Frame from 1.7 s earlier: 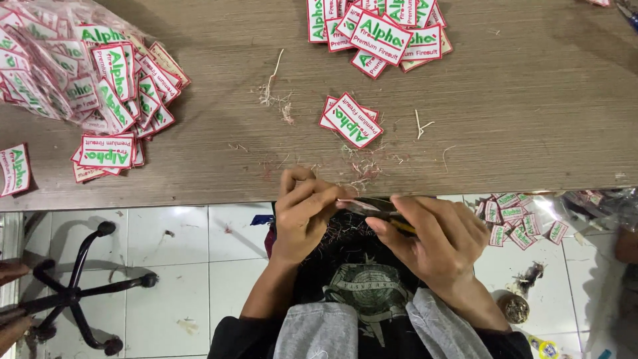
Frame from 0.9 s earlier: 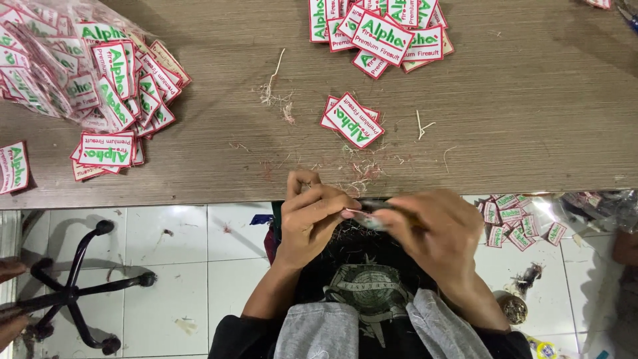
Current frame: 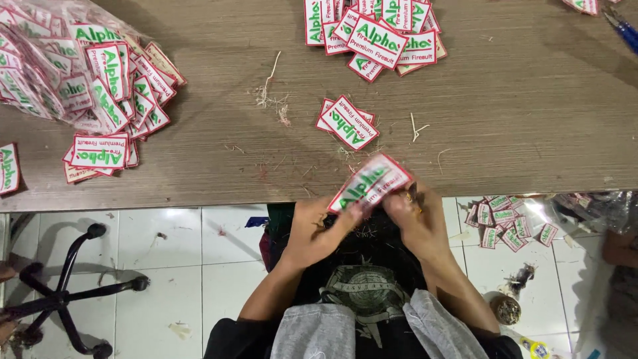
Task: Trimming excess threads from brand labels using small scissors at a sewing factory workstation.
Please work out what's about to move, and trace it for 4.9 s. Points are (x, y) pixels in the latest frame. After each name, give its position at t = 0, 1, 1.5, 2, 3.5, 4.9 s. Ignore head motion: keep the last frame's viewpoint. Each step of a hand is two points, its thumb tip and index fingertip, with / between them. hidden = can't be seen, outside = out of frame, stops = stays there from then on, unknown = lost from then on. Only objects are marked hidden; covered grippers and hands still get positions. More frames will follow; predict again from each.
red-bordered Alpha label: (370, 184) (344, 184) (343, 185) (346, 189) (377, 186) (357, 180)
yellow-handled thread snips: (414, 200) (407, 208) (387, 207) (389, 207) (426, 191) (381, 207)
left hand: (355, 216)/(361, 211) (356, 199)/(346, 192) (355, 202)/(347, 200) (358, 203)/(353, 207) (315, 192)/(333, 193) (350, 200)/(346, 194)
right hand: (386, 196)/(388, 212) (387, 211)/(393, 192) (369, 201)/(385, 188) (375, 205)/(386, 197) (391, 192)/(397, 208) (370, 207)/(382, 190)

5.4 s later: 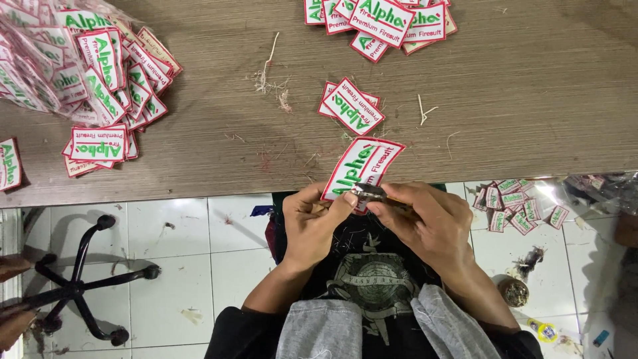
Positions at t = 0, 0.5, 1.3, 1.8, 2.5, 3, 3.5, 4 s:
red-bordered Alpha label: (362, 172) (365, 178) (362, 205) (362, 208) (361, 213) (360, 215) (371, 207) (373, 207)
yellow-handled thread snips: (383, 198) (428, 186) (406, 196) (398, 197) (399, 205) (414, 201) (413, 205) (409, 209)
left hand: (352, 194)/(348, 189) (357, 193)/(351, 189) (358, 193)/(359, 192) (359, 195)/(363, 191) (359, 196)/(361, 203) (357, 196)/(359, 207) (366, 192)/(366, 189) (362, 204)/(358, 175)
right hand: (373, 199)/(384, 183) (393, 200)/(419, 173) (391, 198)/(411, 182) (385, 197)/(402, 185) (390, 210)/(400, 194) (401, 208)/(415, 190) (395, 204)/(410, 186) (397, 213)/(409, 194)

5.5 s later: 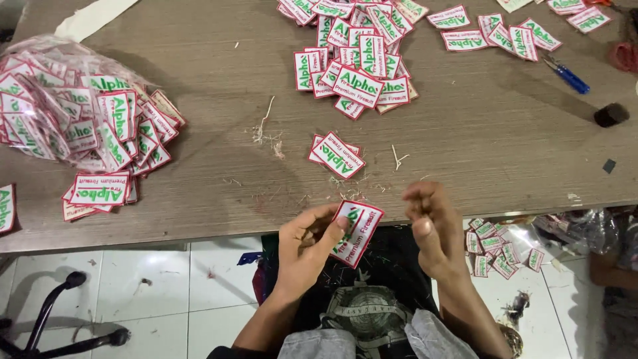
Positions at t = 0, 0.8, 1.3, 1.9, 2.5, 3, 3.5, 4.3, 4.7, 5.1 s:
red-bordered Alpha label: (353, 232) (357, 235) (351, 230) (337, 220) (343, 224) (346, 237) (346, 245) (338, 203) stops
yellow-handled thread snips: (423, 207) (404, 218) (413, 219) (371, 219) (364, 220) (382, 222) (386, 231) (386, 228) (383, 230) (401, 227)
left hand: (344, 221)/(346, 209) (362, 243)/(361, 231) (344, 214)/(346, 228) (334, 213)/(331, 194) (331, 211)/(334, 208) (286, 193)/(296, 186) (286, 188)/(290, 184) (344, 216)/(343, 219) (342, 230)/(344, 230) (337, 235)/(344, 238)
right hand: (424, 220)/(404, 202) (379, 204)/(369, 216) (384, 212)/(377, 216) (359, 233)/(373, 217) (357, 227)/(369, 226) (363, 228)/(366, 235) (358, 230)/(359, 242) (370, 235)/(385, 221) (370, 233)/(386, 230) (382, 232)/(406, 223)

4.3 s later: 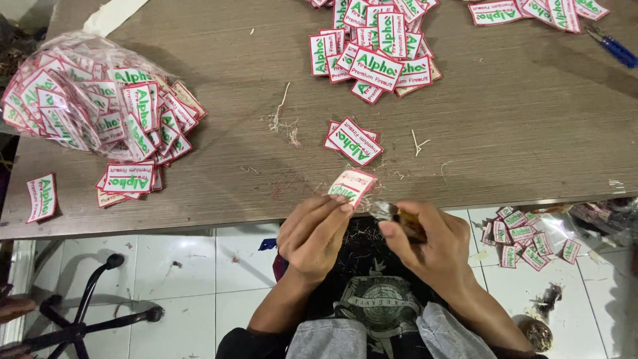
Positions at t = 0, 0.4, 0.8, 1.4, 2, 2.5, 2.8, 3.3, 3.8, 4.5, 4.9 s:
red-bordered Alpha label: (349, 190) (344, 190) (345, 191) (344, 199) (359, 223) (350, 205) (351, 207) (361, 235) (352, 204) (345, 210) (367, 210)
yellow-handled thread snips: (401, 216) (396, 218) (416, 215) (423, 224) (451, 202) (414, 216) (415, 216) (401, 215) (421, 215) (422, 228) (417, 223)
left hand: (356, 203)/(354, 207) (352, 218)/(354, 218) (347, 223)/(354, 225) (346, 230)/(354, 236) (337, 213)/(326, 205) (341, 223)/(345, 223) (334, 224)/(341, 225) (343, 220)/(332, 212) (349, 234)/(353, 238) (333, 260)/(353, 261) (340, 268)/(328, 214)
right hand: (383, 223)/(399, 209) (383, 221)/(400, 218) (396, 221)/(421, 212) (397, 222)/(411, 219) (477, 219)/(435, 190) (399, 219)/(413, 219) (398, 222)/(417, 213) (388, 218)/(405, 209) (427, 230)/(414, 204) (425, 238)/(427, 222) (393, 219)/(402, 232)

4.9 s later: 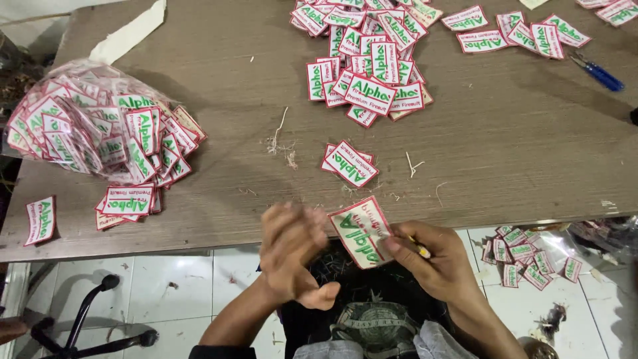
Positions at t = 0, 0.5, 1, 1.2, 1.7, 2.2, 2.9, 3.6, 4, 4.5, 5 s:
red-bordered Alpha label: (364, 232) (371, 226) (367, 233) (377, 230) (364, 230) (358, 226) (360, 230) (365, 220) (365, 219) (366, 229) (363, 230)
yellow-handled thread snips: (413, 245) (406, 251) (426, 217) (436, 206) (415, 228) (387, 226) (384, 229) (386, 227) (387, 227) (391, 228) (385, 231)
left hand: (336, 292)/(324, 238) (298, 205)/(331, 221) (370, 247)/(365, 241) (367, 304)/(377, 278) (344, 216)/(349, 220) (343, 217)/(351, 216) (345, 219)/(354, 222) (347, 221)/(355, 213) (348, 220)/(356, 212) (348, 221)/(357, 218) (349, 225)/(352, 220)
right hand: (389, 241)/(399, 255) (407, 230)/(392, 217) (391, 214)/(395, 205) (401, 206)/(399, 206) (407, 252)/(408, 216) (375, 236)/(392, 224) (372, 235)/(390, 244) (374, 237)/(393, 229) (374, 238)/(392, 230) (381, 236)/(392, 239) (372, 237)/(388, 235)

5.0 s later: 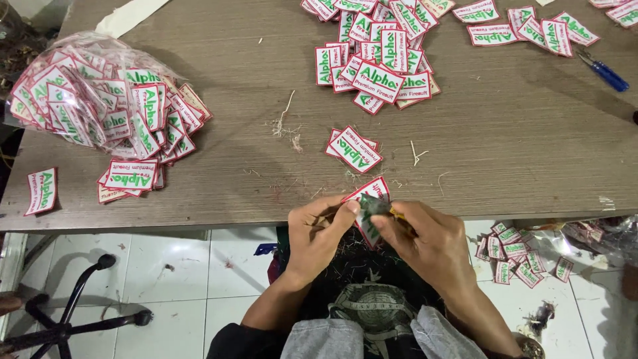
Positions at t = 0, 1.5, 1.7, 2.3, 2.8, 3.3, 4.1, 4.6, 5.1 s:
red-bordered Alpha label: (368, 209) (356, 229) (356, 233) (355, 240) (356, 240) (373, 227) (394, 205) (390, 193) (391, 179)
yellow-handled thread snips: (389, 211) (395, 206) (396, 208) (411, 217) (408, 221) (415, 214) (445, 197) (450, 192) (405, 234)
left hand: (355, 204)/(357, 200) (358, 218)/(358, 223) (356, 221)/(361, 221) (360, 226)/(356, 232) (360, 225)/(357, 233) (381, 232)/(376, 228) (380, 232)/(374, 206) (366, 206)/(367, 198) (368, 207)/(382, 204)
right hand: (377, 216)/(392, 215) (394, 203)/(397, 191) (397, 202)/(400, 193) (400, 216)/(409, 201) (399, 218)/(407, 206) (380, 204)/(383, 195) (411, 178)/(410, 184) (419, 172)/(436, 161) (391, 200)/(388, 202)

